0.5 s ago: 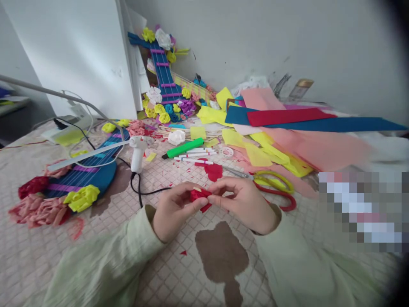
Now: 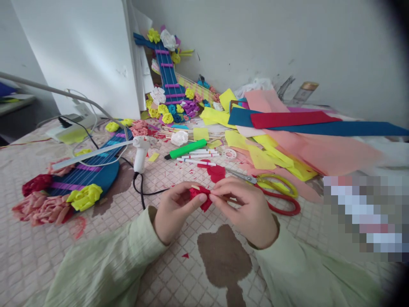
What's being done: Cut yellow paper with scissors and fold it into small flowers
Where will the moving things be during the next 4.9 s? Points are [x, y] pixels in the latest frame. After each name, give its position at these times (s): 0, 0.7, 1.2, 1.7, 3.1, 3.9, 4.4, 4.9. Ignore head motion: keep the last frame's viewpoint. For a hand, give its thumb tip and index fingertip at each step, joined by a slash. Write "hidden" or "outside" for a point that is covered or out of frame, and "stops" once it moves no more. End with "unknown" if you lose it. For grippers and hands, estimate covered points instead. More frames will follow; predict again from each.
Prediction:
red paper flower: [201, 196] [194, 189] [193, 189] [194, 187] [204, 187] [204, 198] [173, 163] [173, 167]
thin wooden stick: [222, 195] [224, 193] [225, 194] [226, 194] [259, 193] [259, 193] [236, 192] [236, 192]
left hand: [205, 197]/[204, 192] [195, 188]/[194, 182] [194, 187]/[193, 181] [195, 189]/[194, 180] [200, 190]/[196, 185] [207, 206]/[206, 195] [177, 166]/[176, 159] [167, 171]/[177, 164]
right hand: [216, 196]/[213, 198] [221, 192]/[212, 190] [222, 193]/[211, 195] [224, 191]/[212, 192] [209, 197]/[208, 196] [208, 205]/[210, 206] [248, 161]/[244, 170] [258, 158]/[250, 163]

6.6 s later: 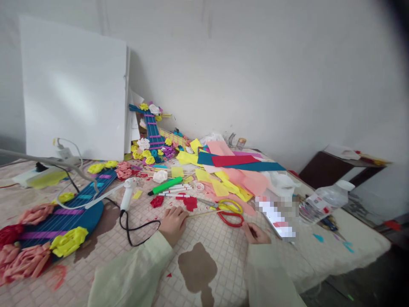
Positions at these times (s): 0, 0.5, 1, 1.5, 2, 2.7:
yellow paper strip: [228, 182] [228, 182] [228, 182] [224, 178] [214, 177] [198, 201]
left hand: [185, 219]/[190, 218] [188, 218]/[191, 218] [187, 220]/[194, 214] [188, 222]/[194, 215] [188, 222]/[194, 215] [176, 203]/[181, 195]
right hand: [243, 223]/[244, 230] [242, 224]/[242, 230] [215, 191]/[217, 190] [215, 191]/[217, 187] [221, 174]/[221, 176] [220, 189]/[218, 191]

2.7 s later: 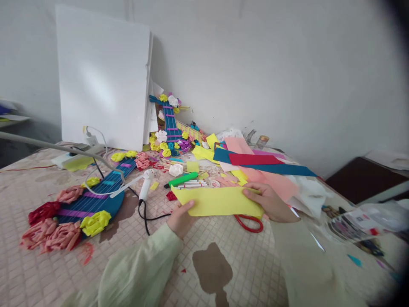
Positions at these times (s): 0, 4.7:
red and yellow scissors: [245, 219] [259, 183]
right hand: [243, 192]/[240, 193] [254, 182]/[254, 183]

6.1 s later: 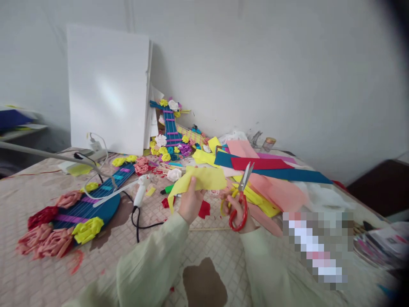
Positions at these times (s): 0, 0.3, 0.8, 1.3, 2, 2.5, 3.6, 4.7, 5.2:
yellow paper strip: [199, 179] [188, 171] [179, 162] [183, 173] [192, 174] [197, 177] [199, 178] stops
red and yellow scissors: [238, 201] [222, 210] [213, 218] [214, 220] [211, 220] [213, 218] [212, 219] hidden hidden
left hand: [195, 178]/[197, 170] [184, 170]/[185, 161] [171, 163]/[174, 153] [185, 170]/[188, 158] [189, 174]/[194, 163] [194, 178]/[200, 167] [193, 180]/[201, 172] stops
right hand: [228, 197]/[228, 197] [212, 210]/[210, 211] [204, 220]/[201, 217] [203, 225]/[199, 217] [202, 225]/[199, 219] [202, 223]/[200, 220] [200, 225]/[203, 219] unknown

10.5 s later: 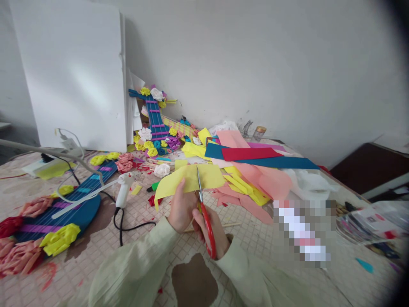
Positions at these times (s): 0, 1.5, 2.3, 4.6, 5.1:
yellow paper strip: [189, 178] [189, 179] hidden [178, 184] [169, 172]
red and yellow scissors: [204, 211] [203, 210] [204, 211] [206, 213] [254, 190]
right hand: [194, 211]/[197, 220] [194, 209]/[196, 224] [195, 208]/[196, 222] [203, 200]/[196, 214] [247, 180]/[239, 188]

